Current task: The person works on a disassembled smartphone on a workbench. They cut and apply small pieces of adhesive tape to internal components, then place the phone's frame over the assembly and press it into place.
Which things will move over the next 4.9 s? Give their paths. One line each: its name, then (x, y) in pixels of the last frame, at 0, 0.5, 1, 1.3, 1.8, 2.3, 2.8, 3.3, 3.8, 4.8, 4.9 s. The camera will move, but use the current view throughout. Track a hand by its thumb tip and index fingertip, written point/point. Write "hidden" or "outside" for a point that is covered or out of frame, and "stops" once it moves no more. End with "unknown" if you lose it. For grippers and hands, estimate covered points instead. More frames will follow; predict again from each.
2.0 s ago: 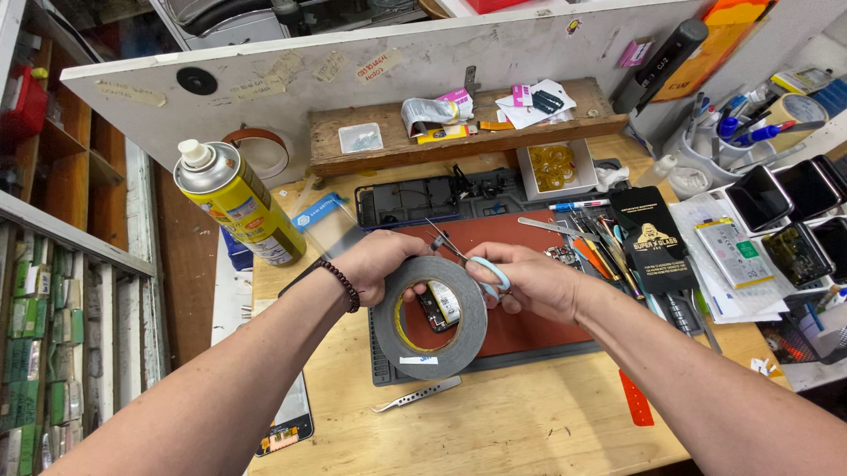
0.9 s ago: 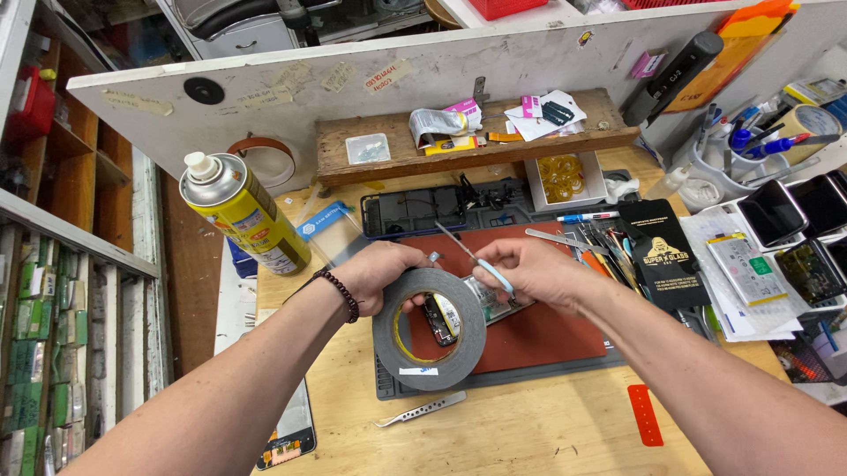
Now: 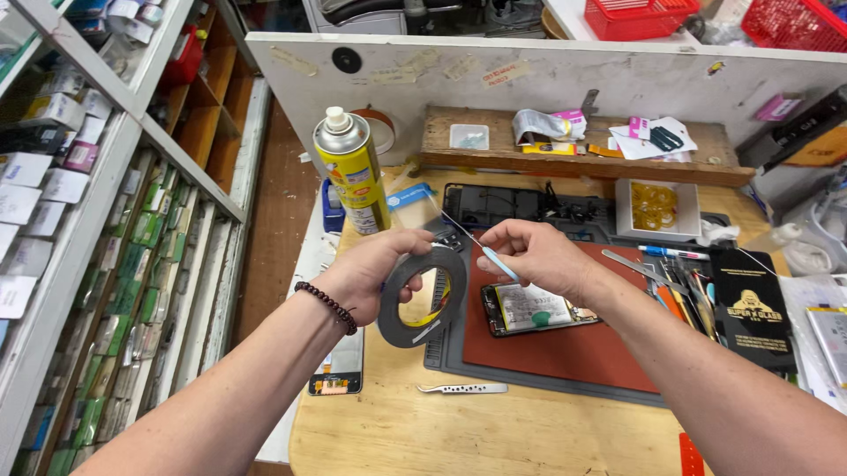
roll of dark double-sided tape: (422, 296) (251, 191) (353, 112) (368, 120) (377, 121) (376, 132) stops
scissors with light blue handles: (483, 249) (445, 236) (452, 225) (456, 229) (478, 236) (510, 252) (573, 302) (580, 282) (555, 271) (557, 260) (558, 260)
small piece of adhesive tape: hidden hidden hidden hidden hidden (484, 234) (540, 280) (531, 237) (519, 239) stops
left hand: (424, 244)/(432, 240) (244, 149)/(254, 161) (335, 87)/(353, 95) (336, 97)/(341, 110) (343, 93)/(347, 107) (384, 255)/(383, 259) (522, 271)/(523, 265) (524, 234)/(530, 232) (514, 240)/(513, 236) (520, 235)/(508, 227) (521, 234)/(509, 226)
right hand: (483, 264)/(484, 251) (440, 249)/(447, 235) (444, 238)/(456, 227) (447, 242)/(458, 229) (475, 249)/(482, 235) (520, 279)/(521, 246) (571, 317)/(568, 285) (579, 289)/(569, 292) (552, 279)/(549, 283) (553, 267)/(553, 275) (553, 268)/(555, 274)

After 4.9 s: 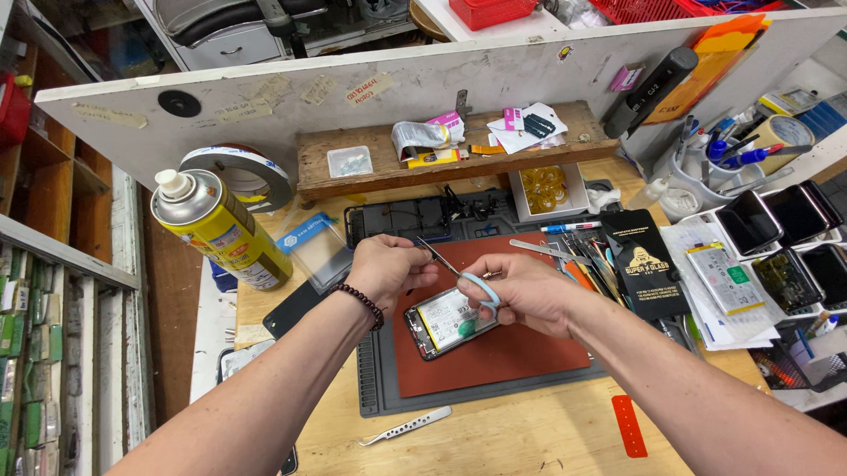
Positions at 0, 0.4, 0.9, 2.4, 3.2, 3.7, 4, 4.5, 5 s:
scissors with light blue handles: (463, 278) (480, 262) (503, 246) (523, 251) stops
small piece of adhesive tape: (431, 255) (444, 249) (438, 246) (474, 266) (481, 275) (490, 305) (508, 316) (546, 312) (568, 305)
left hand: (427, 252)/(414, 245) (440, 246)/(438, 246) (433, 247)/(437, 243) (465, 265)/(472, 258) (471, 275)/(469, 268) (490, 319)/(484, 306) (509, 324)/(504, 316) (546, 318)/(542, 330) (563, 294)/(563, 304)
right hand: (460, 286)/(465, 288) (480, 273)/(482, 270) (517, 258)/(504, 237) (482, 267)/(480, 267) (489, 276)/(481, 248) (494, 310)/(487, 300) (514, 310)/(510, 307) (559, 306)/(554, 314) (648, 312)/(645, 299)

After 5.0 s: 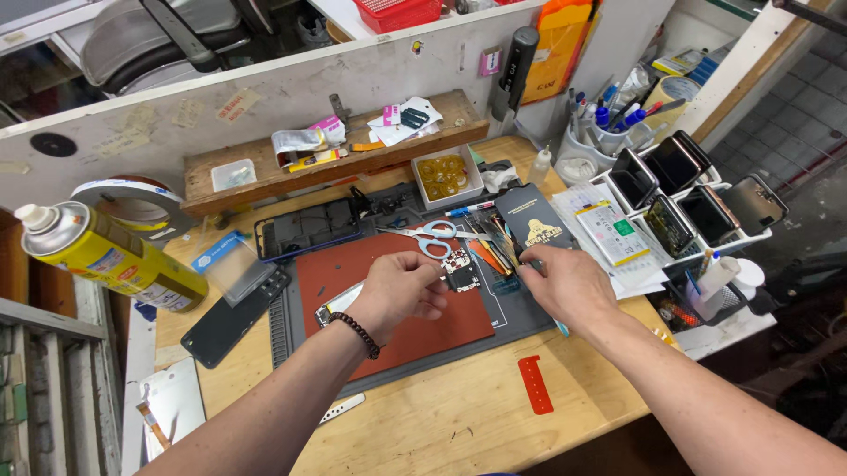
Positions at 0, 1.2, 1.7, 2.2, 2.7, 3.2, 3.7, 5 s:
small piece of adhesive tape: (443, 276) (368, 273) (379, 266) (381, 268) (370, 249) (350, 234) (403, 230) (396, 227)
dark metal tweezers: hidden hidden hidden hidden (461, 108) (403, 87) (418, 215) (419, 235)
small translucent gray strip: hidden hidden hidden hidden (431, 104) (379, 115) stops
left hand: (436, 267)/(439, 277) (362, 270)/(367, 278) (371, 265)/(374, 272) (374, 264)/(377, 273) (366, 251)/(370, 260) (344, 237)/(351, 244) (394, 229)/(405, 233) (381, 225)/(391, 221)
right hand: (524, 272)/(526, 262) (488, 253)/(496, 245) (498, 234)/(510, 239) (478, 259)/(495, 250) (457, 111)/(455, 102) (409, 99)/(409, 93) (425, 225)/(408, 216) (408, 241)/(396, 228)

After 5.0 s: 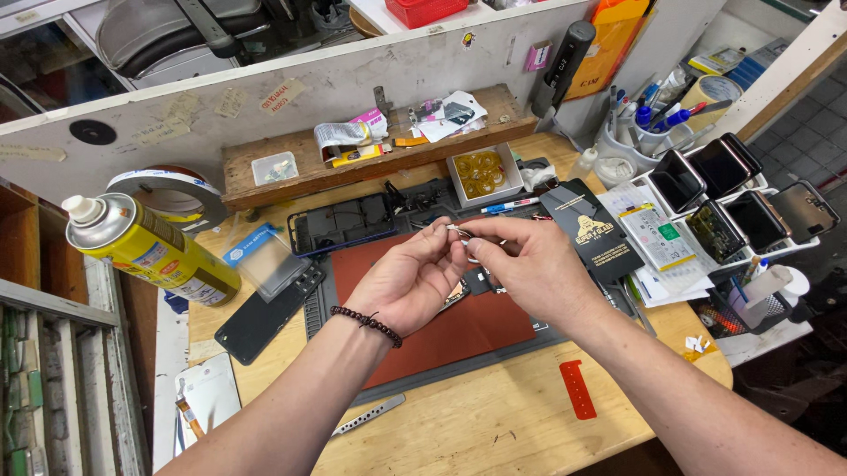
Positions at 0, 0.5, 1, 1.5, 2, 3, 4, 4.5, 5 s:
dark metal tweezers: (482, 238) (473, 240) (470, 241) (472, 245) (473, 248) (475, 244) (476, 248) (484, 247) (500, 241)
left hand: (435, 225)/(444, 222) (437, 224)/(449, 224) (433, 227)/(445, 221) (431, 228)/(446, 221) (432, 230)/(445, 224) (436, 230)/(448, 221) (434, 232)/(445, 225) (432, 230)/(442, 227) (445, 238)/(461, 230)

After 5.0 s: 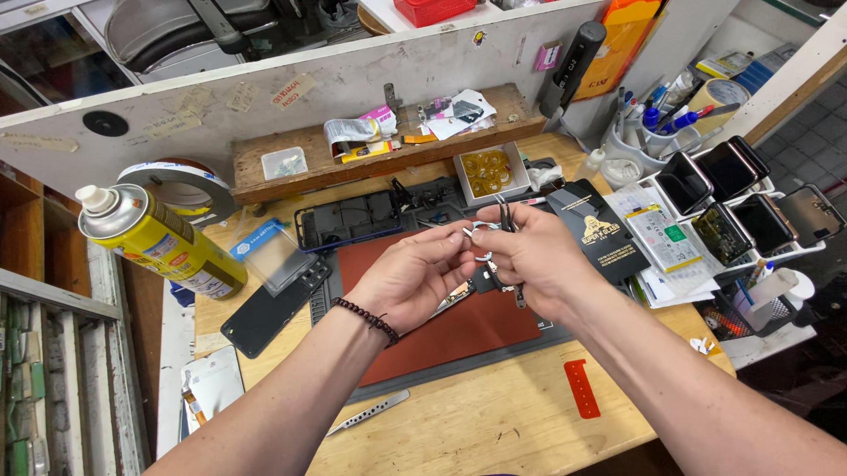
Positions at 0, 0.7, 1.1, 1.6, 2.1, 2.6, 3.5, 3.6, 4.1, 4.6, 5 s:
small piece of adhesive tape: (468, 231) (470, 229) (464, 234) (452, 228) (446, 220) (447, 225) (450, 226) stops
dark metal tweezers: (510, 238) (503, 231) (500, 228) (503, 222) (470, 226) (460, 234) (470, 239) stops
left hand: (456, 234)/(471, 227) (449, 230)/(459, 221) (454, 235)/(464, 233) (438, 224)/(450, 221) (434, 219)/(443, 215) (437, 226)/(445, 220) (438, 225)/(448, 220) (438, 225)/(448, 220) (441, 222)/(449, 218) stops
right hand: (480, 235)/(480, 220) (485, 233)/(472, 226) (475, 242)/(476, 241) (482, 216)/(469, 224) (469, 232)/(464, 217) (463, 242)/(456, 232) stops

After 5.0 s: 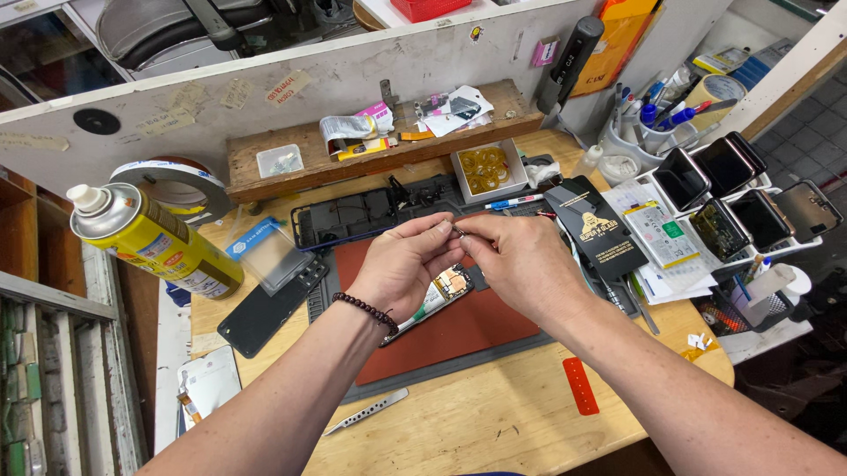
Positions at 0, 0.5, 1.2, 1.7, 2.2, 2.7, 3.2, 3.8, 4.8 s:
small piece of adhesive tape: (453, 226) (454, 229) (460, 226) (461, 228) (439, 248) (430, 261) (445, 286) (437, 298) hidden
dark metal tweezers: (474, 238) (472, 236) (487, 238) (480, 236) (533, 271) (540, 282) (547, 293) (547, 293) hidden
left hand: (442, 223)/(451, 218) (441, 225)/(452, 221) (444, 224)/(455, 221) (447, 227)/(458, 223) (431, 242)/(432, 240) (421, 260)/(426, 255) (434, 289)/(435, 284) (431, 289)/(429, 284) (333, 240)/(330, 233)
right hand: (464, 238)/(458, 227) (467, 237)/(462, 226) (475, 241)/(468, 223) (473, 238)/(463, 226) (526, 274)/(531, 262) (480, 265)/(480, 256) (451, 282)/(453, 288) (445, 303)/(448, 291) (500, 256)/(499, 259)

